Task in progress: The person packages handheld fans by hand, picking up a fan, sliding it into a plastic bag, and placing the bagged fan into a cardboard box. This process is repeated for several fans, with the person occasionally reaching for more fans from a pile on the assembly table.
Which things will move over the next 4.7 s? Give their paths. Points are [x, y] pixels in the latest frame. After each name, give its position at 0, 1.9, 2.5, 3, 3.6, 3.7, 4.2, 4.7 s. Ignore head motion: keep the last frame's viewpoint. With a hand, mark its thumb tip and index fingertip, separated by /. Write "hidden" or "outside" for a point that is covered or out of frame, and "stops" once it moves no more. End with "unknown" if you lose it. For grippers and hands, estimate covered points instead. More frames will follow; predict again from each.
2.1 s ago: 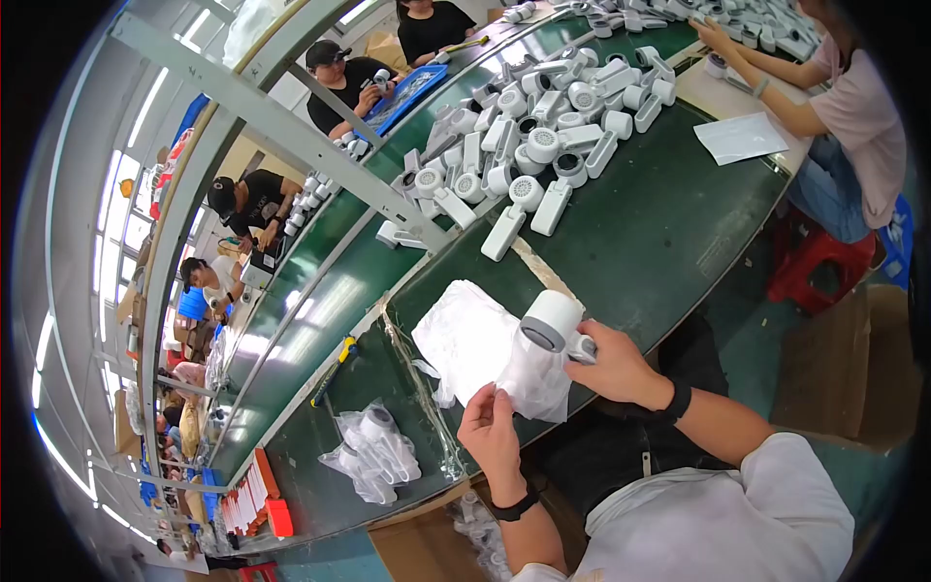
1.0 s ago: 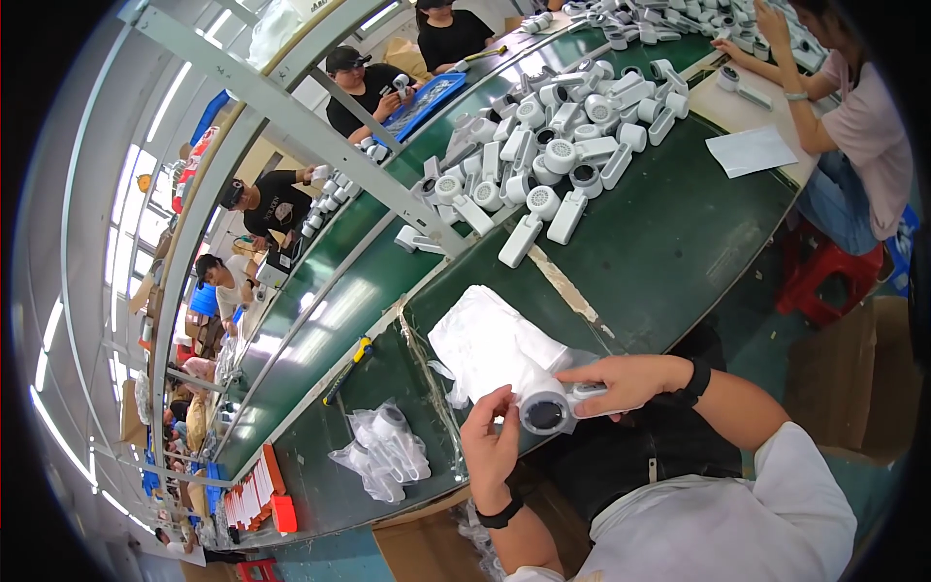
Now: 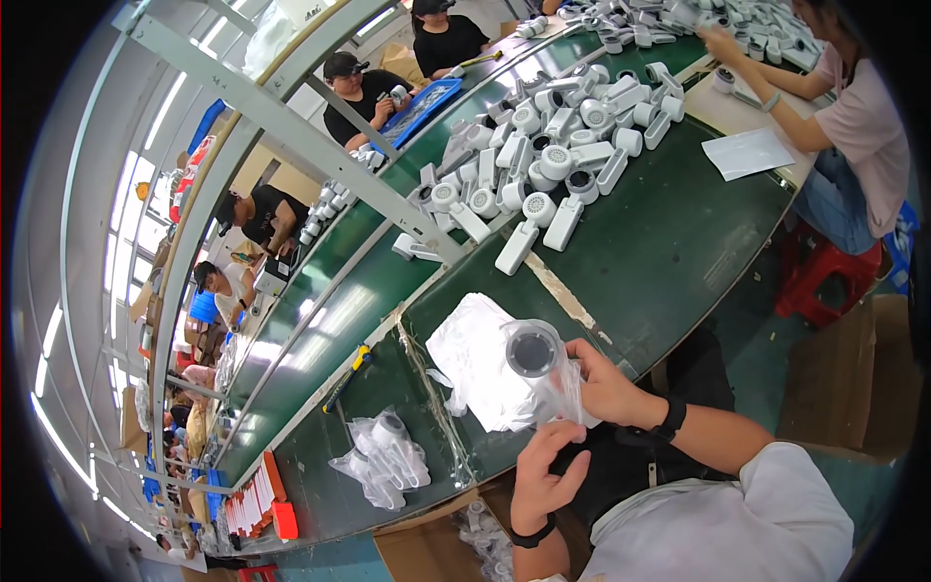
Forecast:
white handheld fan: [544, 367] [360, 475] hidden hidden hidden hidden hidden hidden
clear plastic bag: [550, 381] [362, 480] hidden hidden hidden hidden hidden hidden
bunch of bagged white fans: [383, 458] [383, 458] [374, 455] [374, 451] [360, 528] [367, 562] [489, 539] [484, 535]
left hand: [571, 447]/[571, 427] [372, 492]/[361, 492] [410, 456]/[381, 467] [403, 459]/[377, 465] [399, 539]/[377, 550] [403, 567]/[385, 581] [513, 543]/[504, 558] [504, 532]/[498, 537]
right hand: [552, 378]/[548, 357] [617, 349]/[615, 354] [617, 350]/[615, 356] [620, 348]/[618, 354] [627, 344]/[624, 348] [629, 344]/[625, 348] [633, 336]/[630, 340] [627, 342]/[626, 344]

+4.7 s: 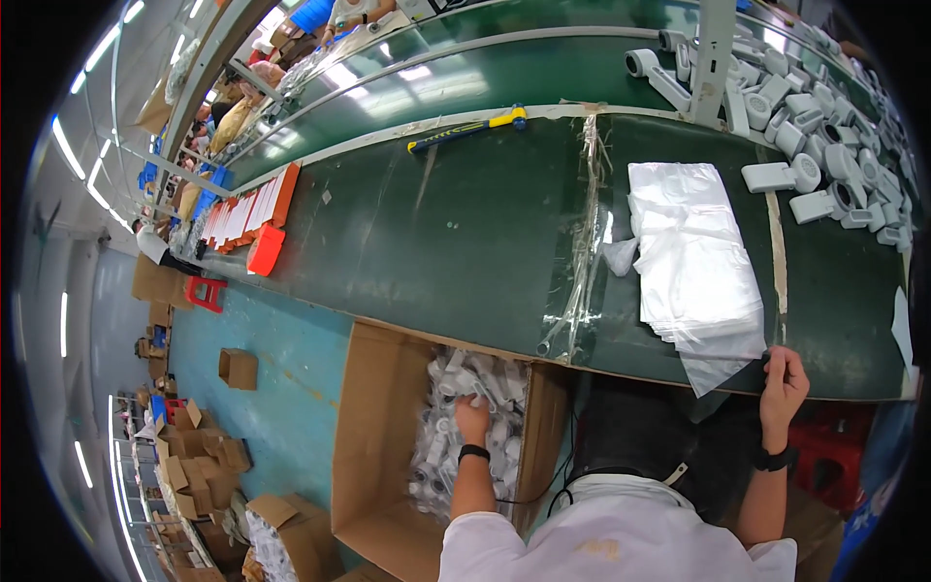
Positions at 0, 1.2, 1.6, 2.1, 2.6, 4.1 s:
white handheld fan: [823, 202] [823, 202] [831, 220] [841, 315] [797, 305] [780, 335]
clear plastic bag: [720, 359] [724, 346] [726, 351] [737, 330] [750, 327] [799, 310]
left hand: [486, 395]/[474, 394] [701, 369]/[708, 358] [699, 357]/[704, 351] [698, 329]/[700, 313] [704, 306]/[703, 300] [754, 370]/[763, 368]
right hand: [778, 352]/[772, 351] [798, 223]/[813, 202] [805, 233]/[824, 220] [811, 349]/[813, 316] [755, 337]/[767, 315] [763, 356]/[770, 313]

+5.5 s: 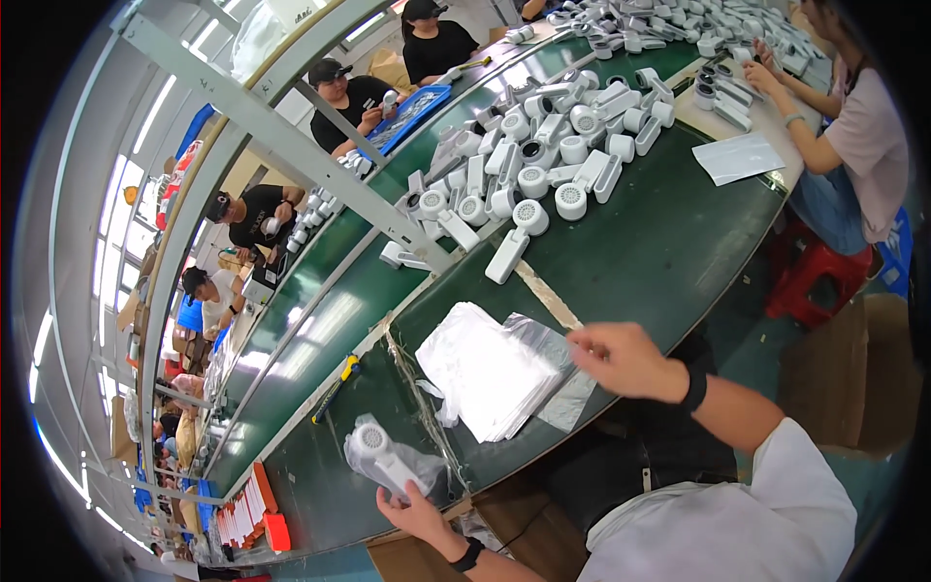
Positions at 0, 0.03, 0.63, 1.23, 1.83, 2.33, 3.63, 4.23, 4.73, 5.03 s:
white handheld fan: [518, 239] [518, 239] [522, 234] [571, 275] [576, 319] [604, 384] [569, 363] [492, 394] [360, 494] [368, 490]
clear plastic bag: [560, 371] [560, 371] [570, 368] [528, 370] [528, 377] [547, 393] [573, 369] [510, 394] [363, 495] [365, 490]
left hand: [411, 483]/[383, 487] [405, 489]/[379, 494] [590, 405]/[582, 393] [528, 401]/[528, 393] [515, 398]/[517, 387] [519, 388]/[526, 385] [612, 426]/[615, 419] [525, 423]/[515, 391] [406, 511]/[380, 512] [390, 506]/[369, 511]
right hand: [572, 362]/[569, 350] [572, 344]/[569, 332] [495, 272]/[505, 250] [605, 326]/[573, 297] [573, 370]/[574, 346] [627, 420]/[604, 385] [573, 386]/[576, 333] [577, 385]/[574, 373] [590, 400]/[582, 395] [594, 372]/[589, 367]

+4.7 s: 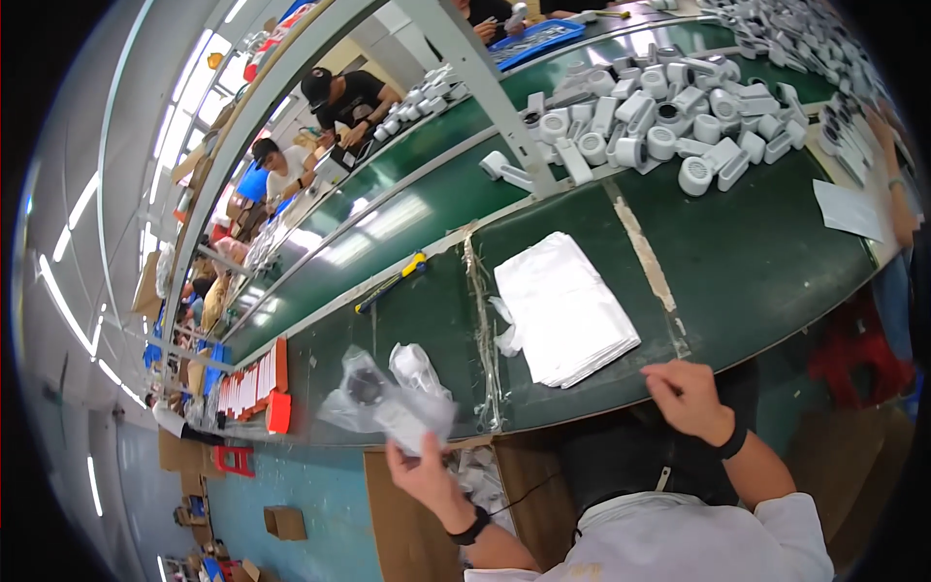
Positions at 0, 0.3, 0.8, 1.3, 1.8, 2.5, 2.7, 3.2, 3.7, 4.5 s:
white handheld fan: [386, 403] [390, 400] [404, 384] stops
clear plastic bag: [388, 404] [387, 398] [402, 385] stops
white handheld fan: [708, 166] [708, 166] [708, 166] [705, 168] [682, 191] [683, 335] [681, 340] [643, 335] [665, 313] [631, 389]
left hand: [426, 433]/[398, 427] [406, 422]/[382, 421] [538, 388]/[527, 376] [577, 368]/[571, 358] [568, 363]/[565, 353] [575, 338]/[571, 334] [591, 350]/[589, 345] [591, 351]/[591, 347] [589, 355]/[586, 346] [593, 363]/[594, 352]
right hand: [654, 379]/[649, 371] [664, 352]/[661, 346] [691, 277]/[690, 255] [717, 182]/[699, 152] [685, 207]/[677, 176] [669, 355]/[662, 346] [662, 369]/[662, 355] [621, 380]/[631, 339] [646, 346]/[652, 321] [649, 416]/[631, 368]

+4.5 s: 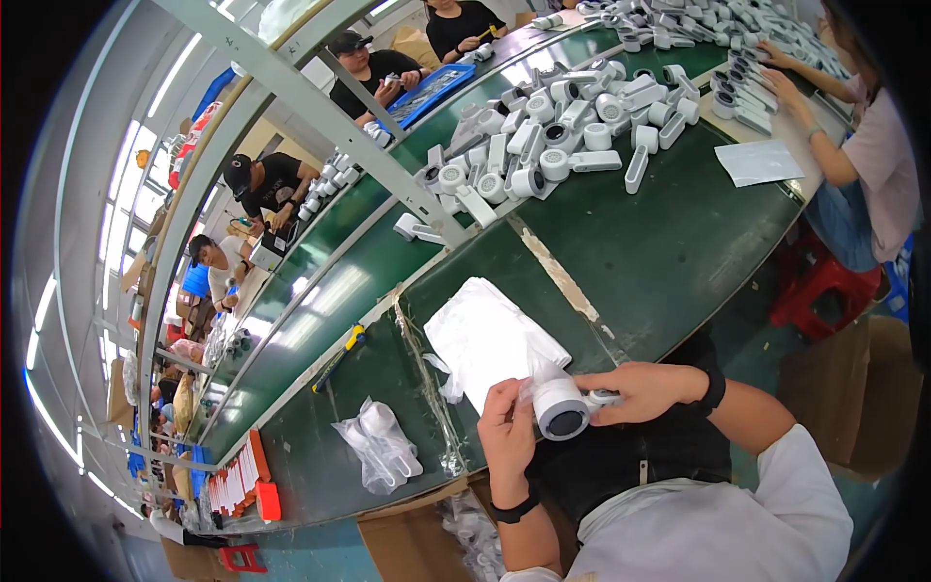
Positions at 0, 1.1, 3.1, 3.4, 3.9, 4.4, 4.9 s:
white handheld fan: [572, 403] [570, 379] [352, 460] stops
clear plastic bag: [541, 381] [567, 381] [353, 463] stops
white handheld fan: [640, 157] [640, 157] [640, 157] [639, 154] [621, 172] [574, 345] [571, 330]
left hand: [527, 391]/[526, 380] [568, 407]/[553, 380] [510, 395]/[498, 386] [506, 383]/[497, 378] [501, 374]/[496, 368] [519, 377]/[522, 371] [544, 384]/[542, 374]
right hand: [597, 423]/[568, 385] [569, 399]/[562, 375] [649, 316]/[639, 313] [618, 183]/[633, 158] [627, 191]/[630, 174] [571, 398]/[570, 373] [557, 383]/[560, 359]

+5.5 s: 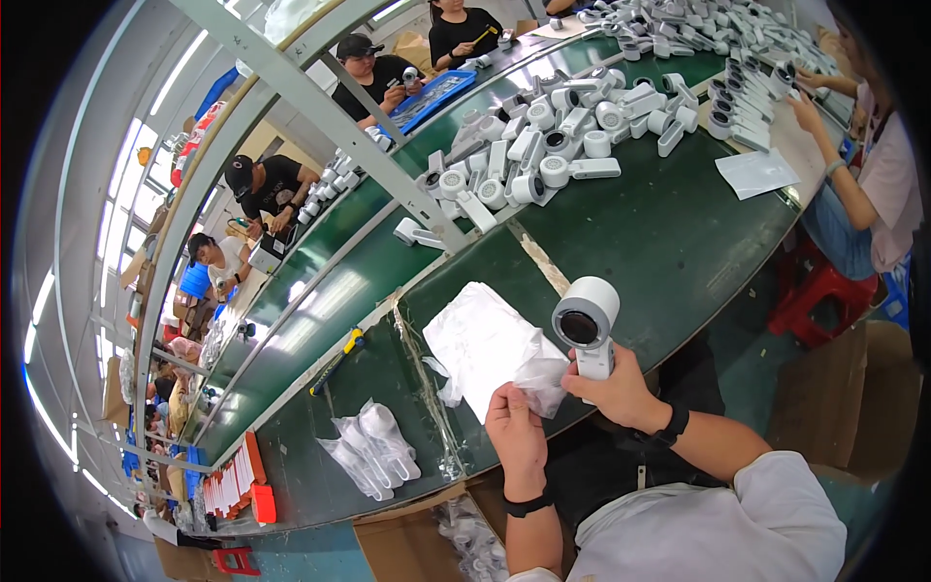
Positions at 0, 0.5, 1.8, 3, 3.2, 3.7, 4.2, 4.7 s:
white handheld fan: [367, 448] [367, 448] [367, 448] [367, 448] [367, 448] [367, 448] [358, 431] [354, 429]
clear plastic bag: [367, 450] [367, 450] [367, 450] [367, 450] [367, 450] [367, 450] [357, 429] [352, 427]
clear plastic bag: [354, 467] [354, 467] [354, 467] [354, 467] [354, 467] [354, 467] [345, 451] [341, 450]
white handheld fan: [589, 327] [608, 317] [569, 361] [352, 489] [334, 499] [343, 461] stops
clear plastic bag: [535, 375] [544, 376] [564, 357] [361, 486] [337, 499] [343, 463] stops
left hand: [513, 387]/[521, 381] [514, 388]/[516, 376] [605, 407]/[603, 399] [377, 502]/[358, 497] [350, 508]/[334, 513] [384, 451]/[354, 459] [400, 456]/[371, 461] [397, 451]/[369, 459]
right hand: [564, 383]/[571, 357] [589, 371]/[590, 346] [583, 387]/[587, 323] [595, 381]/[590, 378] [593, 375]/[590, 371] [595, 375]/[593, 372] stops

